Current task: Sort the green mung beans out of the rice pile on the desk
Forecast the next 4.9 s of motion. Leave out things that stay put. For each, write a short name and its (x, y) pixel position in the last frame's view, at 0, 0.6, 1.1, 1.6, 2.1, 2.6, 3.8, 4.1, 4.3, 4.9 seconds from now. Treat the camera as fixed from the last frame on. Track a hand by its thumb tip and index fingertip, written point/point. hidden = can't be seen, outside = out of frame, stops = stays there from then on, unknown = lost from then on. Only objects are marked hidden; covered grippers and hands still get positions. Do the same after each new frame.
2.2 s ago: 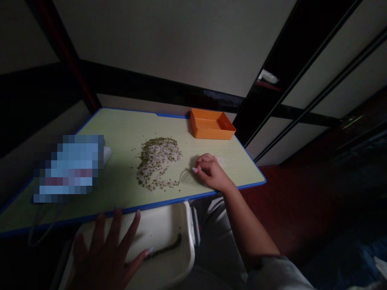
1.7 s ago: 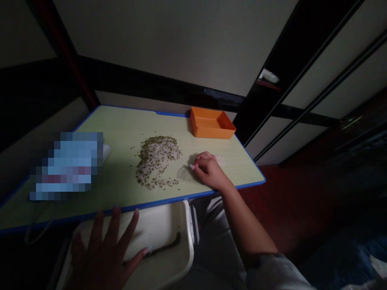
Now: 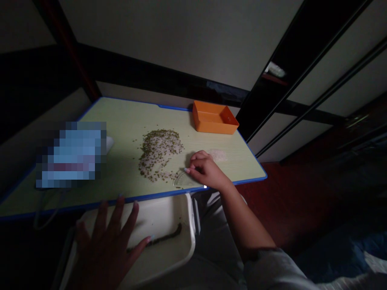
clear plastic fork: (182, 172) (177, 174) (184, 167) (185, 163) (186, 166) (187, 167) (184, 169) (182, 171) stops
right hand: (185, 171)/(193, 175) (180, 173)/(190, 178) (190, 166)/(195, 173) (190, 163)/(194, 170) (191, 165)/(196, 173) (191, 167)/(197, 173) (189, 169)/(196, 175) stops

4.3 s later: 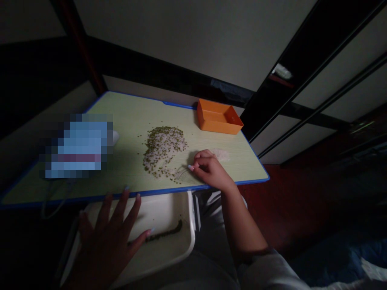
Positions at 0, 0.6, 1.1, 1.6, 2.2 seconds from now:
clear plastic fork: (184, 168) (184, 167) (182, 167) (178, 165) (173, 166)
left hand: (143, 224)/(139, 201) (142, 224)/(139, 201) (142, 224)/(138, 201) (155, 234)/(135, 199) (155, 234)/(132, 200)
right hand: (189, 168)/(197, 174) (189, 167)/(197, 173) (188, 167)/(194, 173) (182, 166)/(190, 172) (177, 165)/(185, 172)

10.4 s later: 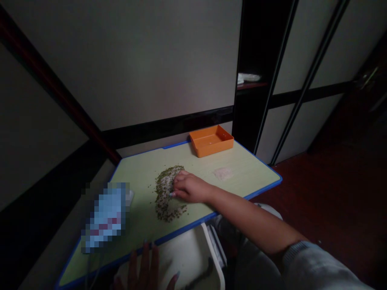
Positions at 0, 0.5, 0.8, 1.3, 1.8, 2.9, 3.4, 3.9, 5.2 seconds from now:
clear plastic fork: (168, 196) (176, 181) (177, 179) (172, 187) (173, 190) (212, 221) (206, 277) (207, 275) (204, 204)
right hand: (170, 195)/(178, 196) (179, 181)/(183, 182) (180, 178)/(182, 179) (175, 185)/(178, 185) (177, 188)/(180, 190) (215, 216)/(221, 230) (211, 264)/(219, 272) (211, 266)/(223, 276) (206, 202)/(215, 212)

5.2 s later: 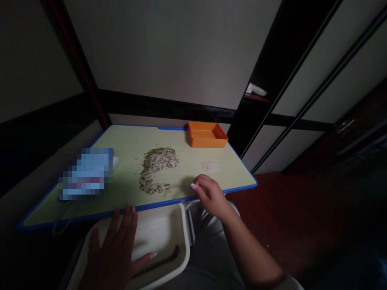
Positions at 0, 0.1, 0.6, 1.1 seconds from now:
clear plastic fork: (188, 186) (181, 178) (171, 180) (169, 184)
right hand: (190, 184)/(196, 195) (184, 177)/(191, 185) (175, 179)/(182, 184) (174, 182)/(182, 186)

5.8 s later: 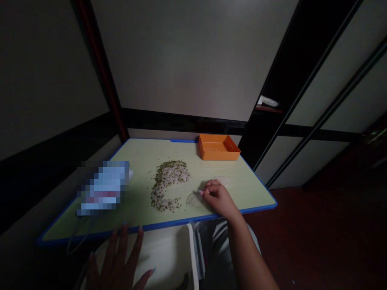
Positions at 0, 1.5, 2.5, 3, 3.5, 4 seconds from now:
clear plastic fork: (195, 193) (185, 199) (180, 194) (180, 197) (177, 202) (181, 194)
right hand: (199, 194)/(205, 202) (187, 201)/(193, 208) (182, 194)/(189, 198) (182, 197)/(188, 200) (180, 202)/(186, 205) (182, 195)/(190, 202)

